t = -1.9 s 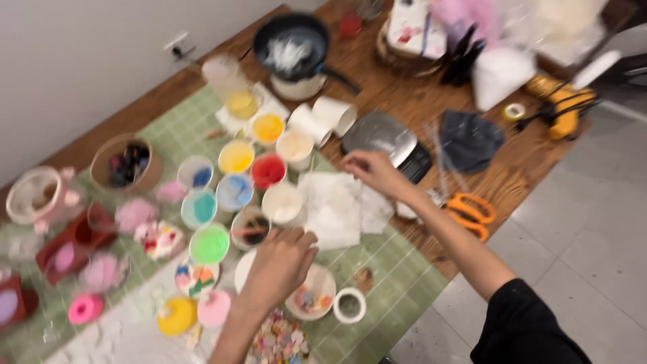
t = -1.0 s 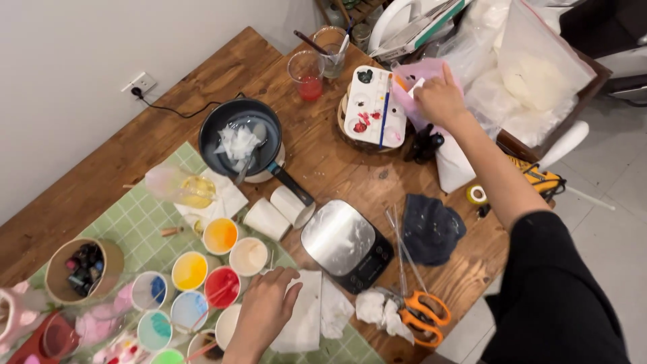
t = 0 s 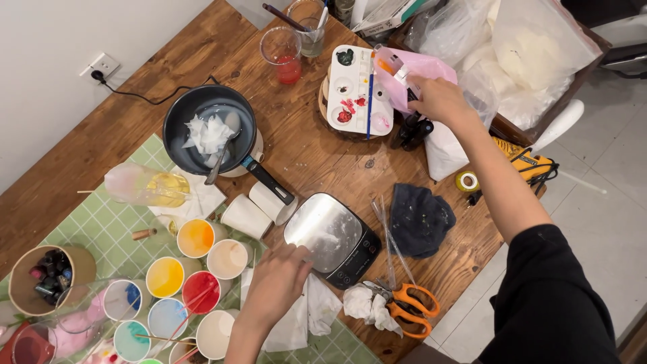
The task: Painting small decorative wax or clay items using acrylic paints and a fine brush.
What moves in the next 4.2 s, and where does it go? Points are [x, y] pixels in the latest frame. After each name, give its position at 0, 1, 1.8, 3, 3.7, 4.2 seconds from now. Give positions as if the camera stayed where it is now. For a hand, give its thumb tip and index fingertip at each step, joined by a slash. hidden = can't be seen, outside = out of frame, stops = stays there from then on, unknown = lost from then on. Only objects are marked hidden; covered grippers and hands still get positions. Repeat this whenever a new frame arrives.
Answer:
acrylic paint set box: [396, 12] [396, 12] outside outside hidden outside
left hand: [308, 264]/[304, 258] [293, 215]/[294, 197] [222, 246]/[228, 232] [275, 319]/[245, 289] [550, 274]/[482, 242] [445, 266]/[411, 245]
right hand: [417, 103]/[410, 83] [450, 16]/[448, 20] [429, 16]/[439, 18] [462, 318]/[442, 280] [600, 314]/[565, 333] [470, 305]/[461, 284]

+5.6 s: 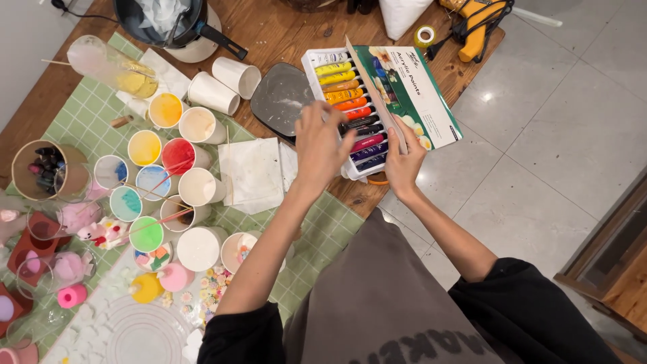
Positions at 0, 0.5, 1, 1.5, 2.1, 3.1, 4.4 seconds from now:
acrylic paint set box: [384, 106] [381, 109] [384, 105] [382, 104] [383, 99] [404, 65] [394, 69]
dark paint tube with white lettering: [368, 130] [359, 127] [362, 125] [362, 125] [361, 124] [381, 112] [338, 140]
left hand: [343, 134]/[337, 113] [338, 116]/[330, 125] [341, 115]/[335, 122] [343, 116]/[335, 122] [343, 115]/[335, 122] [361, 114]/[351, 117] [366, 108]/[332, 86]
right hand: [391, 129]/[394, 116] [388, 131]/[394, 114] [393, 128]/[397, 112] [391, 128]/[395, 113] [392, 128]/[395, 113] [408, 108]/[412, 93] [410, 111]/[414, 95]

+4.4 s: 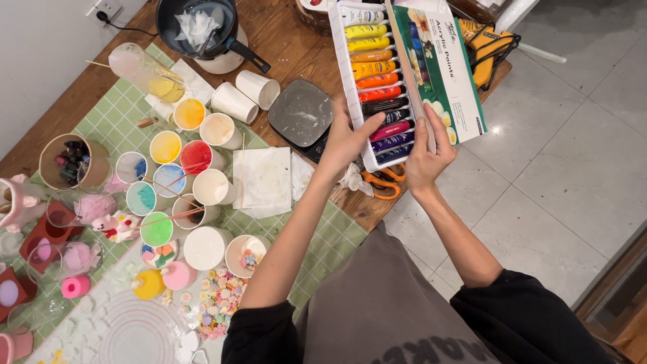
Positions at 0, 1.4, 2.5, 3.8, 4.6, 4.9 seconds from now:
acrylic paint set box: [407, 79] [364, 114] stops
black paint tube: hidden [397, 144] [393, 148] [389, 151] [387, 144] [384, 147]
left hand: [378, 115]/[346, 92] [332, 146]/[331, 134] [333, 148]/[331, 135] [328, 148]/[326, 134] [322, 140]/[323, 129] [325, 142]/[325, 130]
right hand: [421, 119]/[426, 104] [409, 126]/[407, 118] [403, 145]/[399, 142] [397, 155]/[389, 147] [396, 142]/[390, 135] [389, 151]/[389, 143]

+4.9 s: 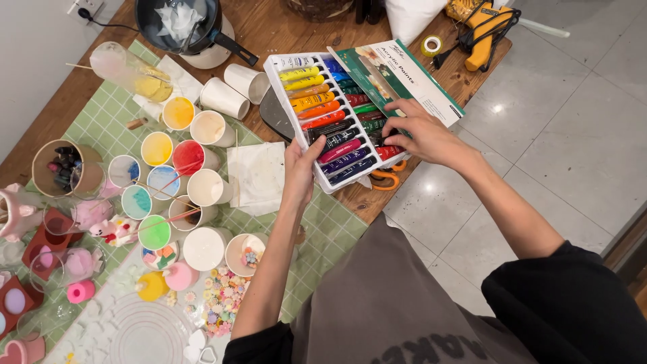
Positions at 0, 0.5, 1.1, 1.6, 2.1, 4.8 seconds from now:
acrylic paint set box: [362, 108] [360, 108] [360, 107] [360, 107] [357, 110] outside
black paint tube: [382, 143] [392, 127] [393, 126] [405, 116] [396, 101] hidden
left hand: [322, 138]/[322, 125] [321, 139]/[322, 127] [322, 137]/[323, 124] [324, 136]/[325, 124] [326, 137]/[326, 122] outside
right hand: [387, 146]/[387, 138] [392, 114]/[392, 116] [393, 113]/[393, 117] [392, 101]/[396, 110] [384, 116]/[391, 112] outside

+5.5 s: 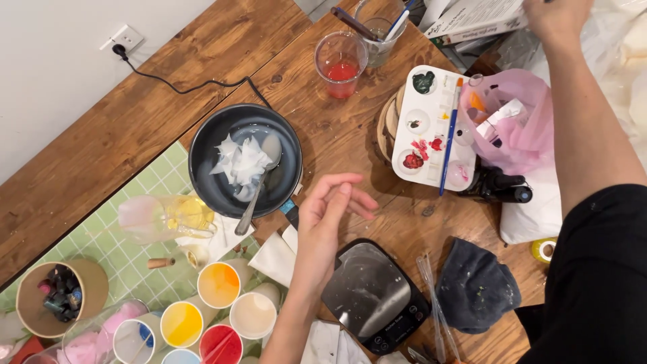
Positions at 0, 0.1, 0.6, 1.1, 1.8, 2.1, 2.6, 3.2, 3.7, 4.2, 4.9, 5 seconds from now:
black paint tube: hidden outside [465, 36] [431, 148] [469, 197] [418, 162] [379, 250] outside outside outside outside outside
white paint palette: [436, 127] [436, 127] [436, 127] [436, 127] [374, 144] [315, 205] [313, 251] outside outside outside stops
blue paintbrush: [449, 139] [449, 139] [449, 139] [433, 136] [457, 170] [409, 145] [404, 152] hidden hidden hidden hidden hidden
left hand: [346, 187]/[363, 180] [347, 187]/[363, 181] [345, 199]/[361, 193] [370, 166]/[361, 161] [330, 165]/[338, 170] [268, 229]/[281, 233] [228, 326]/[244, 327] outside outside outside outside outside

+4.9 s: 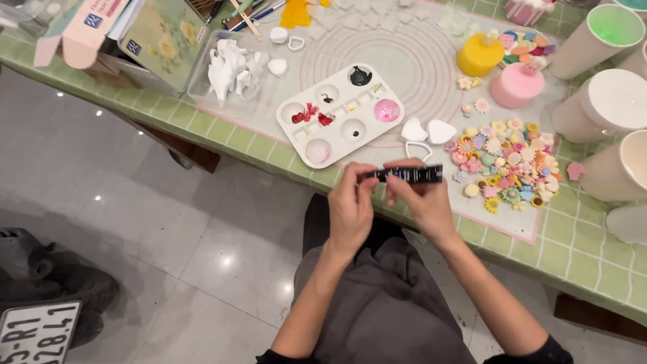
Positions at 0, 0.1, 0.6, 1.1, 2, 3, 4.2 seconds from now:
black paint tube: [408, 175] [413, 185] [435, 177] [404, 183] [363, 119] [369, 122] [373, 114]
left hand: [372, 175]/[372, 168] [379, 181]/[378, 179] [398, 174]/[400, 164] [373, 153]/[372, 154] [349, 97]/[343, 124] [323, 73]/[322, 82] [340, 91]/[338, 88]
right hand: [391, 177]/[387, 167] [396, 187]/[392, 178] [418, 179]/[413, 168] [396, 188]/[388, 168] [362, 127]/[362, 120] [363, 127]/[367, 121] [367, 127]/[366, 117]

